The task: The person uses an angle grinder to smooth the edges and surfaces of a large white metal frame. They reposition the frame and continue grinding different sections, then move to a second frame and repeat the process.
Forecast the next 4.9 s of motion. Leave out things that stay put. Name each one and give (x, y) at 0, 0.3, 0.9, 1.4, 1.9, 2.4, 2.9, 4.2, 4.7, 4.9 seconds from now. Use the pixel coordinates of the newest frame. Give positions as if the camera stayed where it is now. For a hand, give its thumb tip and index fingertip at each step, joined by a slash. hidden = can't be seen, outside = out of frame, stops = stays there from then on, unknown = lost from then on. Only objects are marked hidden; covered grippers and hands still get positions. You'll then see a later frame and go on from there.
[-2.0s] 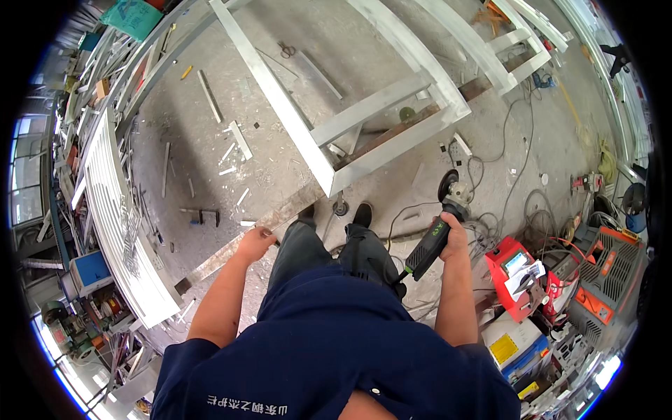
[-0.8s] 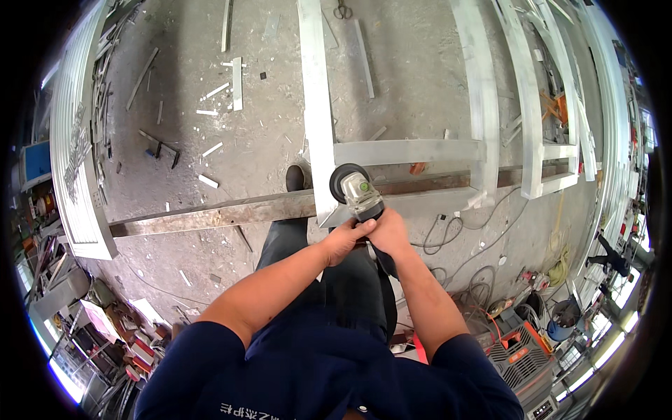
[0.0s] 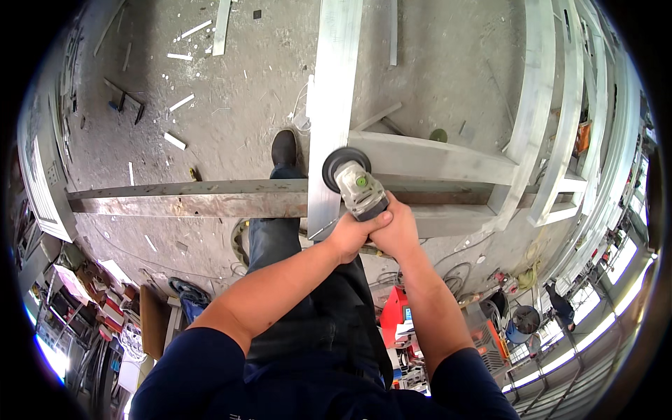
left hand: (389, 214)/(387, 207) (388, 215)/(385, 207) (396, 209)/(391, 202) (398, 204)/(393, 199) (397, 201)/(392, 196) (396, 202)/(392, 197) (393, 205)/(389, 200) (391, 216)/(389, 207) stops

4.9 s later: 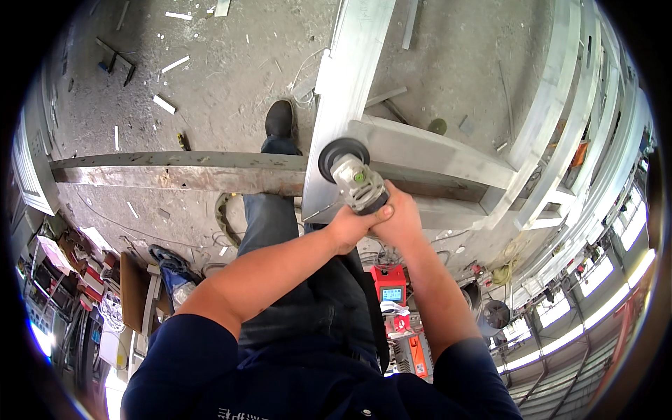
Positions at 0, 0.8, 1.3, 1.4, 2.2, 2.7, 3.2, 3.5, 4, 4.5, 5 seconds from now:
black and silver angle grinder: (363, 192) (358, 201) (358, 198) (356, 200) (359, 205) (363, 201) (360, 195) (361, 197) (368, 177) (340, 201) (329, 167)
left hand: (391, 209)/(388, 199) (386, 215)/(383, 204) (385, 214)/(381, 203) (385, 214)/(381, 203) (388, 215)/(384, 207) (390, 215)/(387, 206) (388, 209)/(386, 201) (392, 211)/(388, 201) (394, 202)/(390, 194) (369, 217)/(364, 207) (351, 191)/(343, 184)
right hand: (368, 216)/(378, 195) (363, 222)/(374, 201) (364, 218)/(374, 199) (363, 219)/(373, 200) (367, 226)/(376, 204) (368, 223)/(377, 202) (367, 217)/(377, 195) (369, 219)/(382, 197) (372, 206)/(385, 185) (348, 219)/(359, 203) (335, 195)/(342, 181)

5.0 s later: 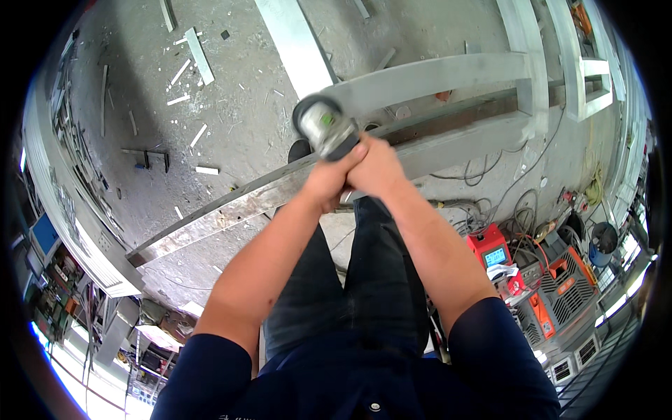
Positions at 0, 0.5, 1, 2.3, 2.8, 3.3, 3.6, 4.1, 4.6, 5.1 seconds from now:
black and silver angle grinder: (335, 138) (337, 123) (337, 137) (360, 217) (362, 211) (369, 202) (368, 202) (364, 211) (367, 211) (360, 217)
left hand: (362, 147)/(361, 149) (360, 141)/(351, 150) (364, 150)/(362, 155) (385, 230)/(379, 221) (389, 222)/(383, 218) (393, 218)/(388, 214) (393, 218)/(388, 214) (392, 220)/(387, 217) (394, 221)/(388, 217) (386, 231)/(381, 227)
right hand: (352, 159)/(356, 146) (332, 151)/(341, 141) (350, 161)/(354, 150) (365, 232)/(371, 216) (371, 228)/(376, 214) (376, 224)/(379, 209) (376, 224)/(379, 210) (375, 225)/(376, 211) (376, 227)/(378, 212) (369, 236)/(371, 219)

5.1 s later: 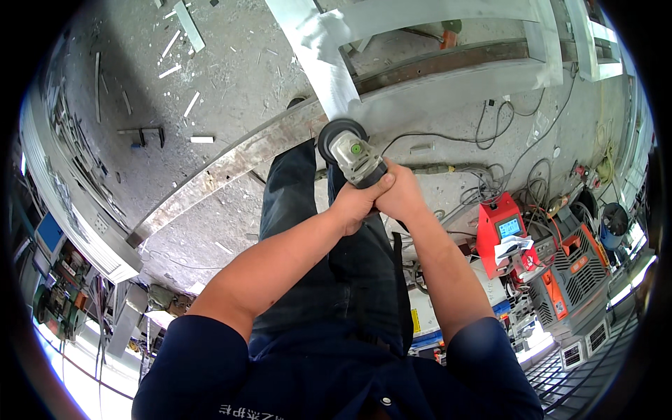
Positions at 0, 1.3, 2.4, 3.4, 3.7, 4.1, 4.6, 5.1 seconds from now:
black and silver angle grinder: (361, 166) (364, 168) (361, 159) (364, 154) (355, 171) (351, 201) (357, 190) (355, 185)
left hand: (392, 178)/(386, 178) (393, 176)/(389, 178) (393, 167)/(387, 169) (395, 167)/(390, 169) (387, 177)/(381, 177) (378, 211)/(375, 208) (378, 203)/(378, 195) (375, 200)/(376, 195)
right hand: (372, 188)/(374, 169) (374, 188)/(376, 172) (376, 176)/(379, 164) (376, 177)/(380, 164) (369, 185)/(372, 169) (362, 218)/(369, 205) (360, 211)/(371, 194) (360, 207)/(371, 193)

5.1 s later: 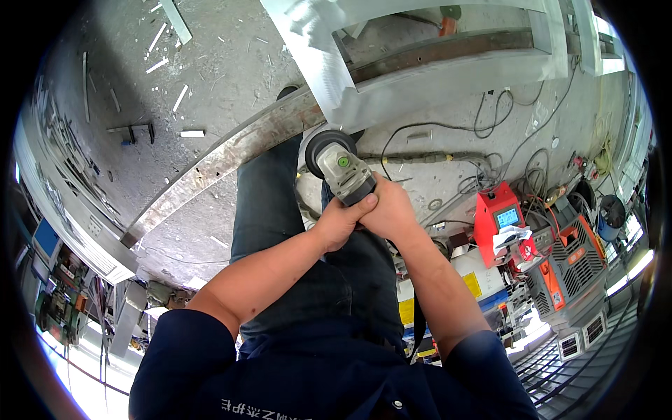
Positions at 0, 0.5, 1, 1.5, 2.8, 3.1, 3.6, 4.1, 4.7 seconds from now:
black and silver angle grinder: (351, 181) (352, 178) (355, 176) (358, 175) (349, 177) (348, 162) (301, 179) (302, 165) (303, 162)
left hand: (373, 197)/(373, 190) (375, 194)/(374, 186) (378, 190)/(379, 184) (383, 191)/(380, 184) (381, 185)/(376, 179) (376, 177)/(370, 173) (322, 203)/(317, 194) (319, 194)/(310, 179) (320, 192)/(309, 177)
right hand: (357, 204)/(368, 188) (357, 202)/(369, 187) (360, 199)/(370, 183) (363, 198)/(372, 183) (365, 193)/(373, 176) (357, 182)/(365, 170) (302, 202)/(314, 193) (292, 187)/(307, 180) (293, 185)/(307, 175)

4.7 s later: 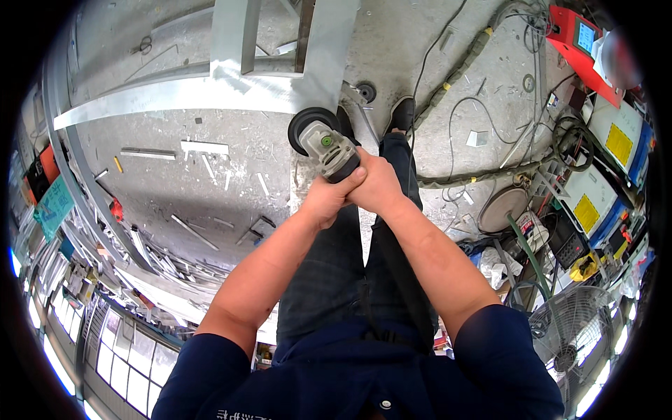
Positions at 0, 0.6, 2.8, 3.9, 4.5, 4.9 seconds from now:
black and silver angle grinder: (336, 159) (333, 155) (478, 183) (402, 161) (367, 143) (358, 118)
left hand: (362, 169)/(358, 163) (360, 166)/(355, 162) (210, 176)/(205, 185) (320, 172)/(310, 169) (363, 163)/(384, 148) (354, 152)/(383, 141)
right hand: (344, 181)/(353, 163) (344, 180)/(353, 164) (497, 164)/(485, 162) (393, 157)/(396, 148) (350, 161)/(362, 150) (342, 134)/(360, 127)

